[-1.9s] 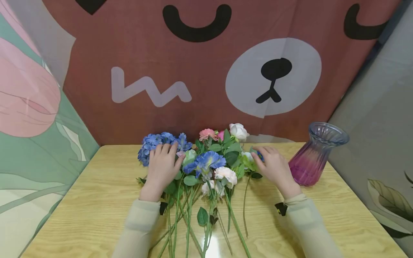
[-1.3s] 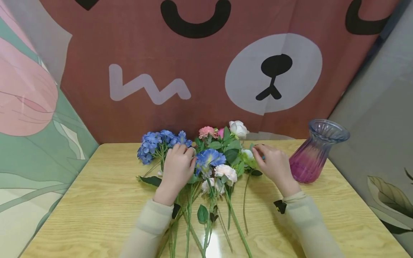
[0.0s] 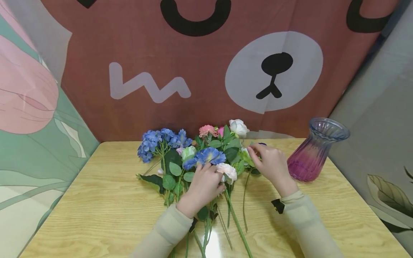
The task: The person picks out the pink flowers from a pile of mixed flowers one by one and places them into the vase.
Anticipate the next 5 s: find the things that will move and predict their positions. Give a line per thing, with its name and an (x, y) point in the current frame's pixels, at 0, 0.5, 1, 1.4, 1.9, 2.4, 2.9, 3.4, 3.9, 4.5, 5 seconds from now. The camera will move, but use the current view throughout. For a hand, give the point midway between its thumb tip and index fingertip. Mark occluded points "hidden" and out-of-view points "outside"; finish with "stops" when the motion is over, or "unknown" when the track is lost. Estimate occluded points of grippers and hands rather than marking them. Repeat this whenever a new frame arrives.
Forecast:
pale pink peony stem: (227, 171) (227, 171) (227, 171) (228, 167) (227, 163) (225, 162) (220, 157) (218, 153) (216, 147) (212, 145) (208, 141)
left hand: (223, 188) (224, 190) (221, 186) (219, 182) (220, 179) (218, 176) (217, 173) (218, 168) (217, 164) (216, 160) (212, 152)

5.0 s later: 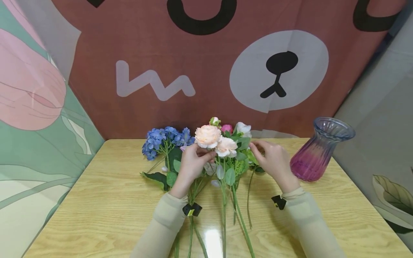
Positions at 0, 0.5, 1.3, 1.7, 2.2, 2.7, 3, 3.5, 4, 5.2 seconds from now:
pale pink peony stem: (212, 139) (209, 134) (204, 124) (199, 121) (196, 116) (198, 114) (201, 114) (203, 113) (205, 113) (219, 103)
left hand: (216, 151) (215, 145) (211, 135) (207, 131) (206, 126) (207, 122) (209, 122) (211, 122) (212, 123) (208, 125)
right hand: (252, 145) (253, 144) (252, 141) (246, 137) (237, 129) (233, 134) (227, 139) (226, 139) (227, 139) (238, 133)

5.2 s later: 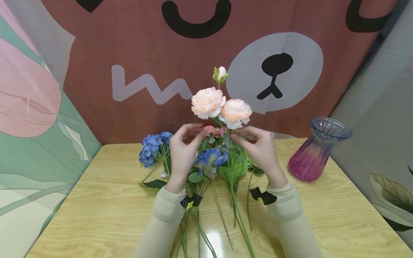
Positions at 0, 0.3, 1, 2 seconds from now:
pale pink peony stem: (215, 106) (220, 99) (229, 82) (273, 48)
left hand: (205, 128) (195, 130) (176, 139) (154, 149)
right hand: (235, 136) (239, 131) (248, 116) (285, 90)

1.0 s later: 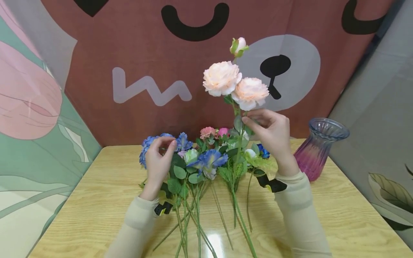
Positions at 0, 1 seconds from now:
pale pink peony stem: (228, 83) (270, 50)
left hand: (176, 140) (155, 150)
right hand: (246, 117) (283, 91)

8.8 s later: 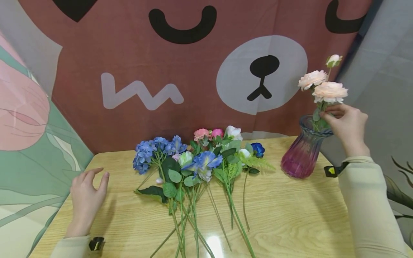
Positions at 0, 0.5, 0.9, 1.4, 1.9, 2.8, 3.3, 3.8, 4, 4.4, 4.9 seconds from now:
left hand: (105, 173) (105, 172) (105, 172) (101, 171) (102, 164) (129, 143) (145, 136) (160, 133) (167, 133) (179, 137) (182, 145)
right hand: (327, 111) (324, 110) (325, 110) (342, 100) (357, 91) (322, 103) (305, 111) (287, 119) (284, 119) (282, 121) (273, 124)

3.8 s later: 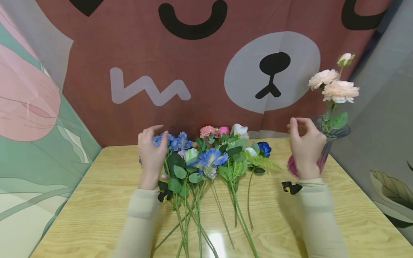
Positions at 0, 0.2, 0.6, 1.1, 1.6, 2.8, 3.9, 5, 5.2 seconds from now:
white rose stem: (240, 131) (240, 131) (240, 131) (240, 131) (240, 131) (240, 131) (245, 132) (248, 124) (246, 122)
left hand: (166, 129) (173, 129) (185, 134) (187, 141) (204, 141) (231, 145) (231, 149) (226, 137) (228, 134)
right hand: (297, 119) (294, 119) (291, 120) (281, 123) (275, 127) (270, 133) stops

